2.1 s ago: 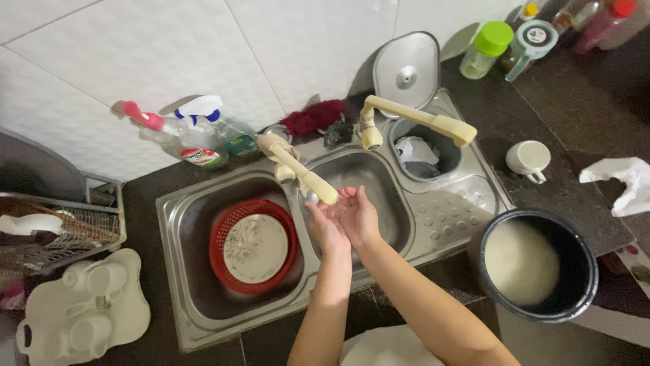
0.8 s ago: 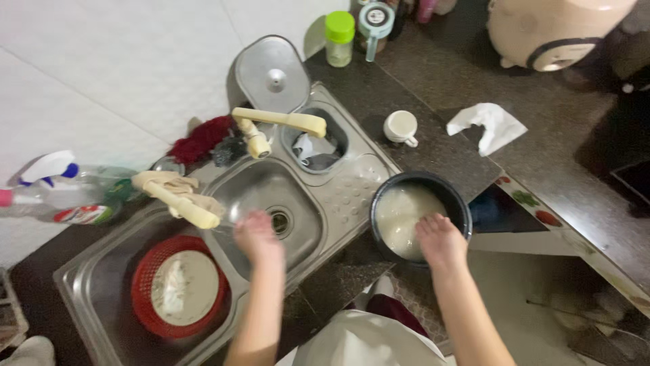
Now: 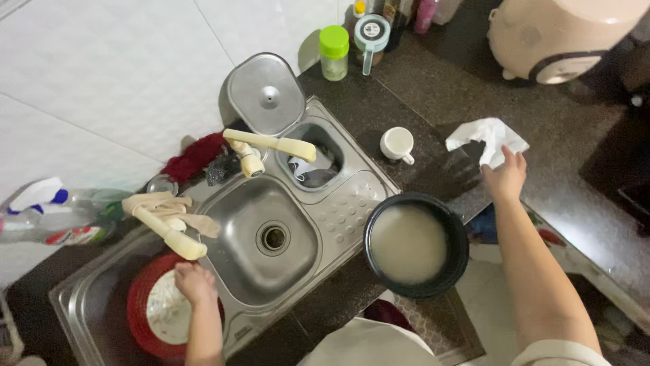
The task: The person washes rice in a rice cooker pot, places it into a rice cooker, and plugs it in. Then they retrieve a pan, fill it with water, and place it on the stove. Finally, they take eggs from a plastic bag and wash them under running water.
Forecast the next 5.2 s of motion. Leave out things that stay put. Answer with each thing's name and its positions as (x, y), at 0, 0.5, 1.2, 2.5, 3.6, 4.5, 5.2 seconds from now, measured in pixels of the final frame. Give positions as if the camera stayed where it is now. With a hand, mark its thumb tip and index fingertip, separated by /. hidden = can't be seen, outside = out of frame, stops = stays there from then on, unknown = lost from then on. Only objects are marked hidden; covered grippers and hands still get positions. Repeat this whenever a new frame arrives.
black rice cooker inner pot: (415, 245) (415, 245) (415, 245) (415, 240) (409, 241) (427, 239) (414, 238)
white paper towel: (490, 137) (488, 144) (372, 216) (363, 215) (453, 227) (428, 190) (379, 283)
left hand: (179, 264)/(190, 270) (277, 246)/(294, 265) (366, 254)/(370, 196) (371, 238)/(372, 225) (470, 202)/(442, 220) (374, 214)/(368, 204) (368, 211)/(364, 199)
right hand: (486, 163)/(509, 145) (464, 176)/(474, 166) (409, 242)/(392, 239) (450, 244)/(457, 229) (497, 233)/(492, 221) (481, 207)/(435, 197) (422, 291)/(410, 264)

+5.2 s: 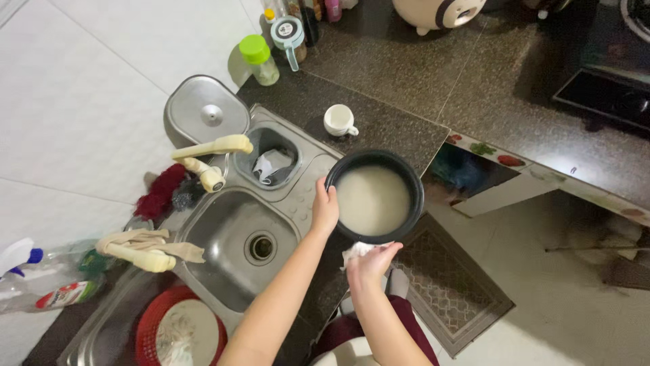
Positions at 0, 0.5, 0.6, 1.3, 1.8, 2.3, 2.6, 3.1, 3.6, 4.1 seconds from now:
black rice cooker inner pot: (374, 196) (372, 196) (372, 196) (372, 195) (364, 209) (351, 245) (339, 266) (334, 265) (417, 237) (518, 158)
white paper towel: (361, 252) (323, 259) (318, 258) (286, 260) (336, 266) hidden hidden hidden (259, 168) (271, 154)
left hand: (331, 189)/(326, 179) (300, 203)/(308, 205) (285, 223)/(302, 227) (249, 257)/(277, 247) (312, 261)/(331, 255) (284, 236)/(314, 231) (296, 235)/(326, 234) (285, 280)/(312, 273) (260, 175)/(255, 165) (327, 79)/(320, 74)
right hand: (400, 245)/(385, 225) (358, 238)/(322, 230) (336, 238)/(312, 236) (388, 216)/(406, 213) (390, 234)/(395, 220) (391, 269)/(389, 254) (385, 283)/(382, 270) (383, 273)/(381, 262) (456, 262)/(456, 253) (551, 187)/(550, 185)

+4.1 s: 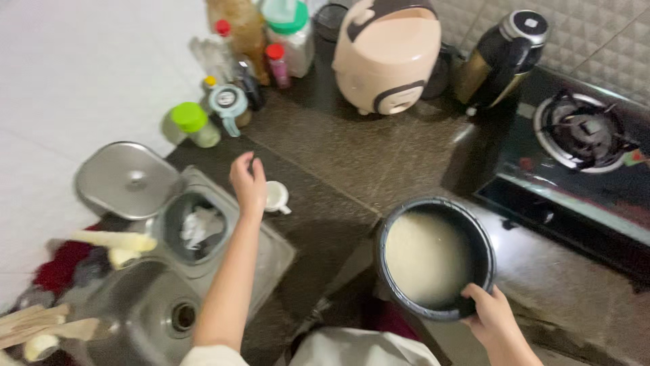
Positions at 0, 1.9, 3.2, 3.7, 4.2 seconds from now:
black rice cooker inner pot: (437, 258) (459, 121) (366, 86) (371, 83) (371, 83)
peach rice cooker lid: (394, 36) outside outside outside (401, 20)
left hand: (257, 162)/(250, 156) outside (327, 80)/(324, 76) outside outside
right hand: (466, 289)/(467, 285) (497, 139)/(494, 132) (400, 90)/(417, 92) (419, 114)/(427, 122) (445, 149)/(447, 160)

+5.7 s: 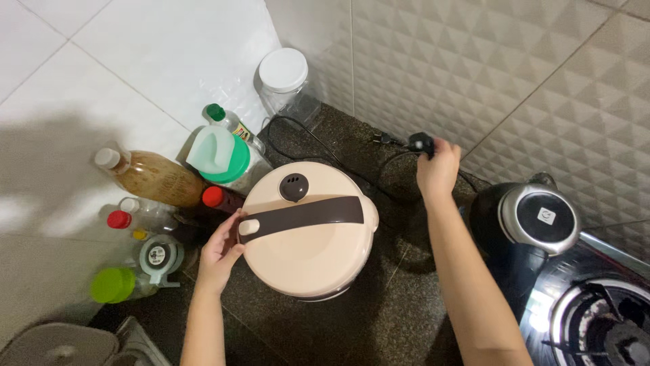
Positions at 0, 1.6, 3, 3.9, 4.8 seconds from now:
black power plug with cord: (420, 144) hidden outside hidden hidden
left hand: (246, 244)/(238, 213) (262, 191)/(260, 171) outside (327, 275)/(331, 252) (293, 281)/(281, 256)

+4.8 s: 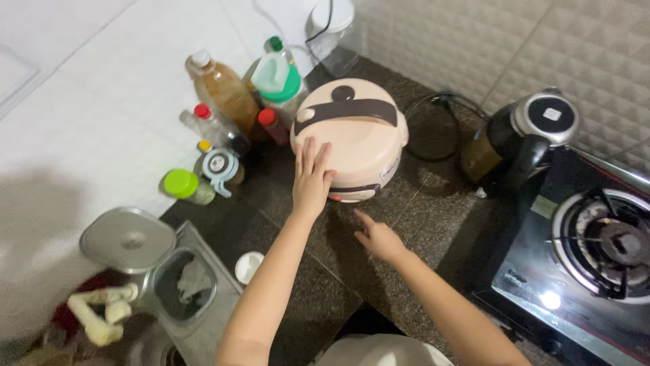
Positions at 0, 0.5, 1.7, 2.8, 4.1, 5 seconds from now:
left hand: (334, 172)/(329, 144) (340, 158)/(334, 135) outside outside outside outside
right hand: (357, 234)/(358, 211) (423, 265)/(417, 262) outside outside outside outside

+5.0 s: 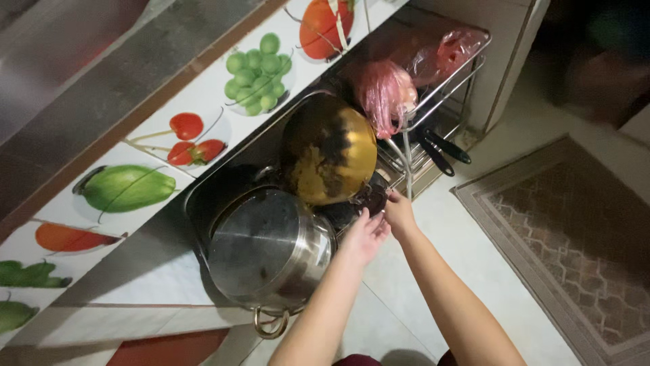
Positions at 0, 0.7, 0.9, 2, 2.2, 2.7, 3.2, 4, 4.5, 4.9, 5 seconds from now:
large scorched gold pot: (329, 149) (326, 149) (327, 148) (328, 147) (327, 146) (328, 150) (325, 145) stops
small gold pan with black handle: hidden (375, 162) (375, 162) (380, 163) (379, 162) (382, 166) (379, 162) (375, 169) (389, 190) (525, 218) (534, 222)
left hand: (364, 206)/(380, 211) (356, 206)/(361, 207) (355, 204)/(362, 205) (350, 203)/(360, 204) (351, 203)/(357, 208) (348, 204)/(360, 208) (345, 201)/(357, 207) (340, 201)/(352, 207) (335, 198)/(346, 206) (345, 200)/(357, 207) (351, 200)/(361, 206)
right hand: (379, 196)/(377, 194) (391, 201)/(389, 196) (396, 196)/(394, 195) (393, 188)/(396, 185) (398, 182)/(402, 180) (400, 187)/(401, 183) (402, 180)/(403, 180) (403, 196)/(398, 193) (452, 203)/(442, 205) (599, 273)/(582, 270) (610, 281)/(590, 276)

